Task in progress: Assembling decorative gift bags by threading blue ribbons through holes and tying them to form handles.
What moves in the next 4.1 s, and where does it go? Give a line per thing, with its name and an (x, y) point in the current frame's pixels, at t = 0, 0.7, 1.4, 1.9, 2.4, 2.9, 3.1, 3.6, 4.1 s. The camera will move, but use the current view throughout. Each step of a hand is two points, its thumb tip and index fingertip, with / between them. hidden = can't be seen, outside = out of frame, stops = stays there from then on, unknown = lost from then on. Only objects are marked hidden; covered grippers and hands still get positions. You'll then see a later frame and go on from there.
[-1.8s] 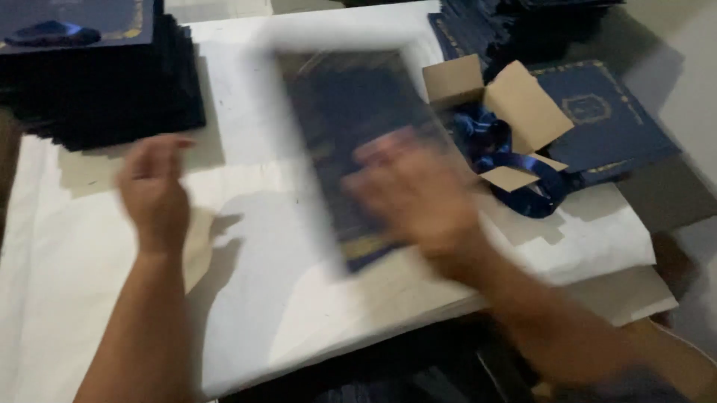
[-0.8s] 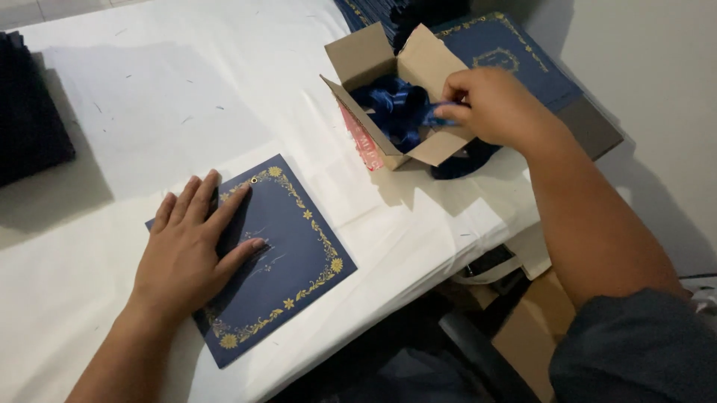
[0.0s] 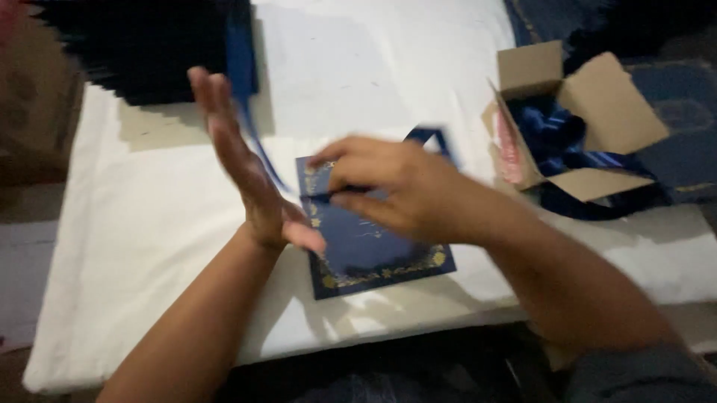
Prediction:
blue satin ribbon: (314, 197) (372, 157) (434, 140) (446, 134) stops
left hand: (317, 254)/(218, 126) (326, 164)/(325, 170) (370, 153)/(367, 160) (366, 152)/(364, 137) (367, 156)/(367, 146) (361, 162)/(367, 154) stops
right hand: (338, 203)/(329, 200) (425, 140)/(424, 137) (361, 157)/(358, 130) (373, 147)/(371, 147) (372, 153)/(370, 158) (374, 156)/(369, 156) (376, 157)/(369, 156) (377, 144)/(368, 143) (376, 149)/(371, 150)

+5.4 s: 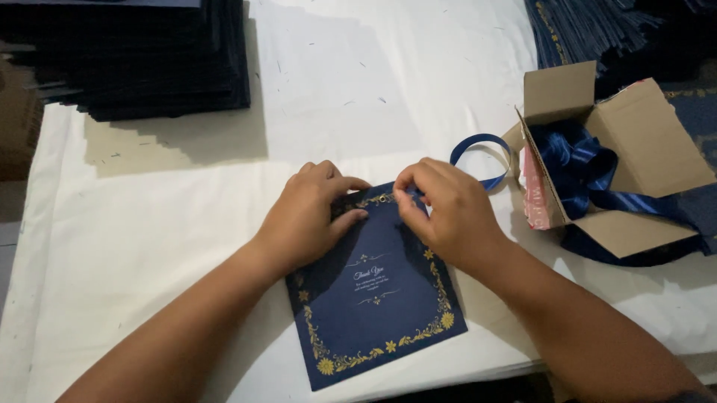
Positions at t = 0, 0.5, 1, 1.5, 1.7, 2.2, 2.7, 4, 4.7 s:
navy gift bag with gold floral border: (371, 280) (365, 309) (368, 318) (369, 318) (367, 316) (369, 315) (364, 287) stops
blue satin ribbon: (475, 168) (464, 190) (459, 192) (462, 193) (461, 192) (458, 193) (405, 200) (305, 170) (386, 196)
left hand: (361, 212)/(363, 188) (352, 234)/(355, 230) (359, 230)/(367, 230) (369, 232)/(366, 227) (363, 229)/(361, 227) (363, 223)/(366, 214) (319, 156)/(316, 117) (169, 89)/(184, 59) (371, 211)/(374, 164)
right hand: (396, 187)/(398, 189) (374, 219)/(385, 222) (375, 228)/(384, 232) (376, 226)/(384, 229) (377, 229)/(380, 232) (360, 239)/(359, 203) (400, 212)/(373, 164) (397, 170)/(377, 193) (398, 198)/(399, 184)

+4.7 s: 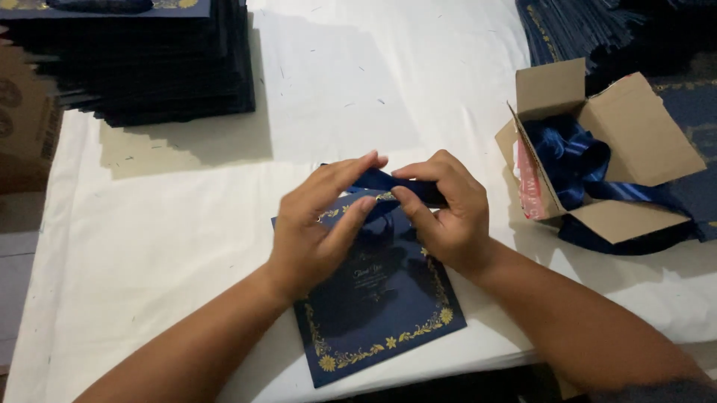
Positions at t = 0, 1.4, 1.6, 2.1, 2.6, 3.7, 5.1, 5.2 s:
navy gift bag with gold floral border: (369, 280) (369, 280) (369, 280) (369, 280) (369, 280) (369, 280) (373, 287) (386, 277)
blue satin ribbon: (387, 186) (372, 189) (368, 186) (365, 183) (366, 185) (373, 182) (370, 190) (380, 182)
left hand: (372, 199)/(374, 155) (364, 201)/(367, 192) (364, 208)/(366, 207) (366, 207)/(372, 222) (360, 201)/(370, 229) (357, 195)/(365, 214) (328, 213)/(323, 219) (340, 211)/(335, 212)
right hand: (398, 188)/(399, 175) (379, 197)/(375, 198) (378, 203)/(372, 202) (375, 207)/(373, 205) (375, 212)/(369, 210) (372, 205)/(371, 206) (382, 198)/(384, 197) (379, 211)/(380, 211)

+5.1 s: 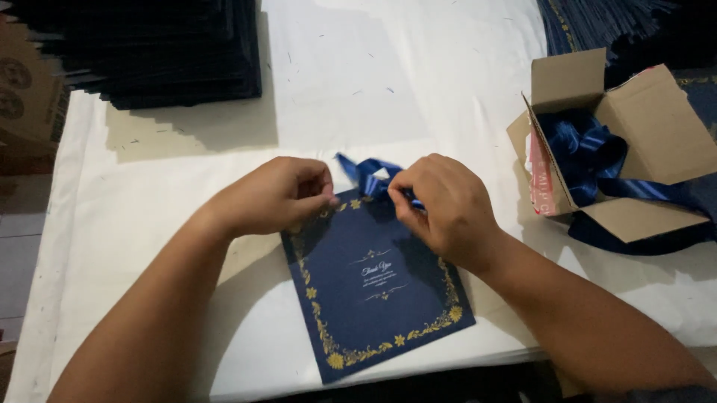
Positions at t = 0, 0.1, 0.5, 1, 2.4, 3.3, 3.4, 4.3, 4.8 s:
navy gift bag with gold floral border: (376, 278) (390, 268) (421, 250) (425, 253) (394, 272) (378, 288) (380, 287) (368, 282) (368, 282)
blue satin ribbon: (376, 179) (387, 171) (435, 159) (436, 161) (348, 216) (391, 240) (391, 238) (376, 213) (366, 198)
left hand: (332, 202)/(328, 207) (345, 200)/(340, 201) (361, 196)/(374, 204) (366, 213)/(380, 204) (281, 125)/(282, 109) (347, 178)/(339, 181) (346, 173)/(340, 176) (346, 222)/(344, 214) (344, 210)/(340, 211)
right hand: (388, 187)/(390, 187) (385, 201)/(386, 200) (377, 215)/(380, 217) (374, 218)/(382, 226) (347, 258)/(342, 194) (400, 190)/(405, 188) (401, 180)/(407, 180) (392, 210)/(393, 202) (389, 195)/(387, 191)

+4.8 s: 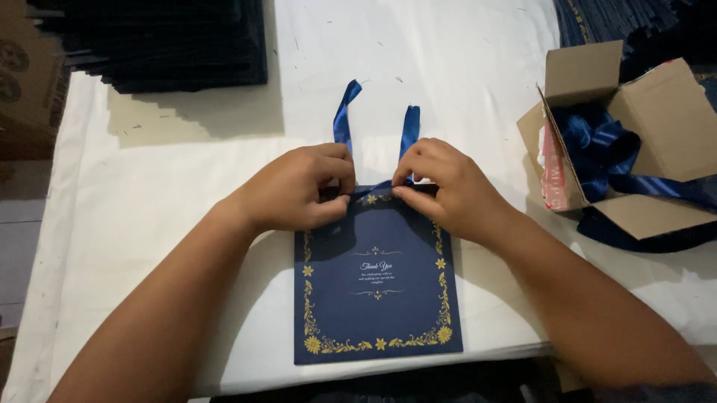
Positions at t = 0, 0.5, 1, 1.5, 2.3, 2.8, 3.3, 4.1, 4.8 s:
navy gift bag with gold floral border: (376, 273) (376, 273) (376, 273) (376, 273) (374, 280) (365, 280) (386, 294) (388, 298) (395, 292)
blue satin ribbon: (374, 189) (374, 200) (369, 199) (373, 200) (377, 216) (375, 224) (380, 215) (394, 178) (384, 212)
left hand: (351, 201)/(347, 202) (340, 193)/(347, 198) (339, 190)/(348, 194) (342, 172)/(352, 176) (349, 171)/(325, 186) (353, 173)/(346, 175) (360, 152)/(349, 161) (395, 197)/(385, 193) (372, 153)/(355, 144)
right hand: (398, 186)/(395, 183) (410, 195)/(386, 191) (395, 201)/(394, 199) (415, 156)/(393, 140) (389, 173)/(410, 174) (390, 166)/(399, 166) (401, 138)/(410, 146) (388, 120)/(391, 122) (399, 105)/(399, 107)

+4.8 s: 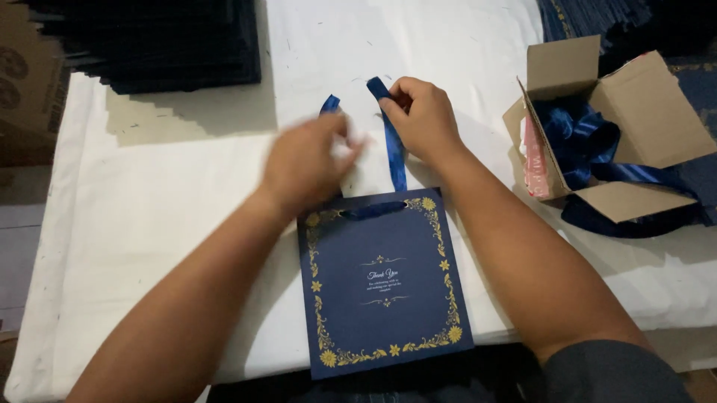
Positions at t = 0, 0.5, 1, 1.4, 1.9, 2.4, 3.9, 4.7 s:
blue satin ribbon: (376, 207) (375, 207) (378, 201) (377, 201) (378, 201) (379, 200) (376, 178) (375, 179)
left hand: (362, 148)/(346, 140) (346, 107)/(333, 117) (331, 99)/(305, 57) (335, 110)/(321, 61) (333, 104)/(341, 83) (342, 103)/(351, 97) (347, 106)/(354, 93) (354, 120)/(357, 113)
right hand: (389, 103)/(389, 105) (370, 95)/(368, 99) (364, 102)/(364, 101) (366, 99)/(366, 98) (371, 90)/(375, 89) (366, 92)/(366, 94) (352, 109)/(358, 119) (345, 119)/(356, 128)

